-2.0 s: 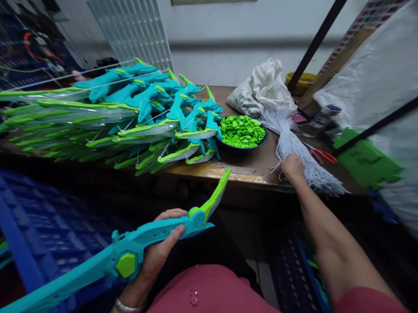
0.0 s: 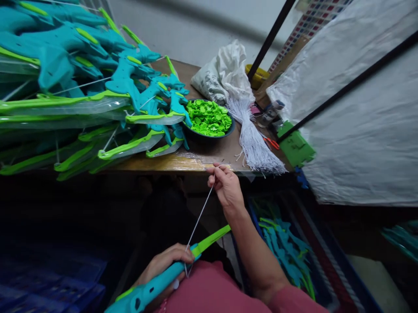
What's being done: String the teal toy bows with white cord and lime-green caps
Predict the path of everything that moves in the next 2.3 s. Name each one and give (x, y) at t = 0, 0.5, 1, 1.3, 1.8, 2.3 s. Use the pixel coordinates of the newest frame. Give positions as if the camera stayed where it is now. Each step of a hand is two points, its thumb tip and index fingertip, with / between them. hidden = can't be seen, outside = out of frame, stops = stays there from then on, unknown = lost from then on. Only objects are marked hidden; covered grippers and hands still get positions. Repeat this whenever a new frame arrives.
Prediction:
teal and lime toy bow: (134, 298) (172, 273) (61, 294) outside outside outside
white cord: (200, 217) (213, 211) (224, 210) (200, 222) (199, 236) (199, 237)
left hand: (182, 274)/(191, 264) (187, 270)/(192, 262) (145, 252)/(145, 243) (132, 259)/(132, 250) (135, 257)/(132, 253) (137, 256)/(133, 252)
right hand: (213, 166)/(215, 164) (242, 153)/(242, 152) (264, 170)/(265, 166) (206, 197)/(203, 199) (195, 196)/(192, 199) (195, 196)/(193, 200)

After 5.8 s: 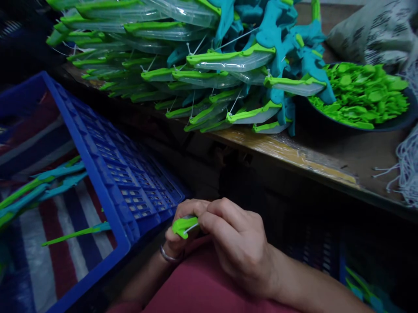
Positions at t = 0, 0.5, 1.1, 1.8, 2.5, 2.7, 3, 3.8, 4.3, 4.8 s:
teal and lime toy bow: (186, 229) (188, 215) (212, 229) (234, 239) (237, 241) (238, 240) (240, 239) (235, 242) (232, 240) (231, 243)
white cord: (193, 228) (183, 226) (315, 246) (319, 240) (322, 247) (322, 247) (320, 244) (305, 231) (310, 240) (310, 244)
right hand: (203, 229)/(196, 229) (197, 230)/(182, 222) (218, 203)/(210, 208) (225, 194)/(218, 199) (208, 200)/(212, 198) (208, 198)/(214, 201) (211, 193)/(219, 202) (216, 195)/(209, 196) (216, 194)/(210, 196) (217, 197)/(210, 200)

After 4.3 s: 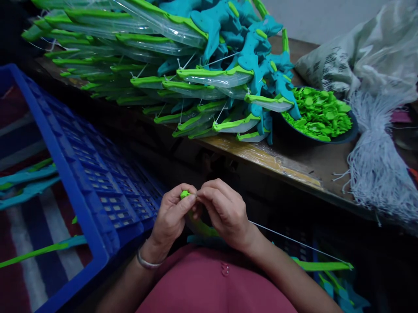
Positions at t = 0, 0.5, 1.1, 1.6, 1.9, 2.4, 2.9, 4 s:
teal and lime toy bow: (216, 241) (216, 241) (219, 240) (218, 241) (219, 241) (219, 242) (219, 240) (206, 19)
white cord: (281, 235) (281, 236) (288, 241) (283, 234) (281, 231) (285, 235) (286, 232) outside
left hand: (196, 194)/(197, 198) (194, 198)/(197, 203) stops
right hand: (201, 198)/(195, 200) (203, 201)/(196, 203) (203, 203)/(193, 204) (203, 201)/(196, 201) (206, 198)/(201, 201) (205, 204)/(200, 203) (208, 203)/(204, 206) unknown

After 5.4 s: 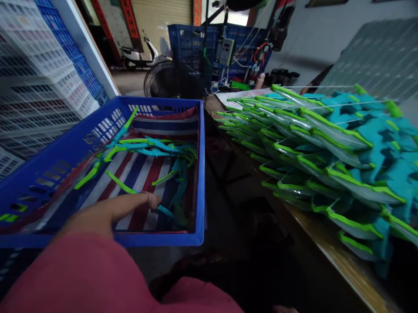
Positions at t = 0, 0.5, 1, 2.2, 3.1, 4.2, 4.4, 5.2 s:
teal and lime toy bow: (175, 204) (133, 159) (157, 146) outside outside outside outside (258, 273)
left hand: (175, 196)/(174, 195) (146, 144)/(142, 148) (156, 144)/(159, 146) unknown

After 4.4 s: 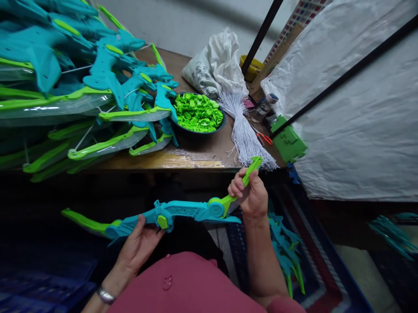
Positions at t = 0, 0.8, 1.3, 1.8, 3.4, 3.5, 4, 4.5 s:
teal and lime toy bow: (163, 217) (139, 236) (145, 239) (158, 247) hidden (148, 259) (122, 244) (124, 247)
white cord: hidden (231, 151) (233, 156) (175, 195) (182, 204) (181, 203) (261, 181) (204, 199)
left hand: (147, 215)/(153, 203) (135, 230)/(136, 217) (142, 227)/(152, 219) (158, 254)/(172, 225) unknown
right hand: (255, 168)/(241, 175) (225, 153)/(227, 154) (228, 158)/(231, 164) (180, 246)/(178, 252) (223, 136)/(224, 138) (234, 139)/(236, 140) (270, 188)/(264, 186) (222, 189)/(218, 192)

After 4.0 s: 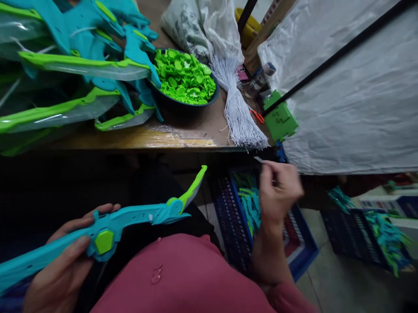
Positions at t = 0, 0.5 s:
white cord: (259, 160) (196, 180)
left hand: (98, 226)/(97, 221) (99, 231)/(91, 232)
right hand: (269, 167)/(262, 165) (214, 170)/(211, 173)

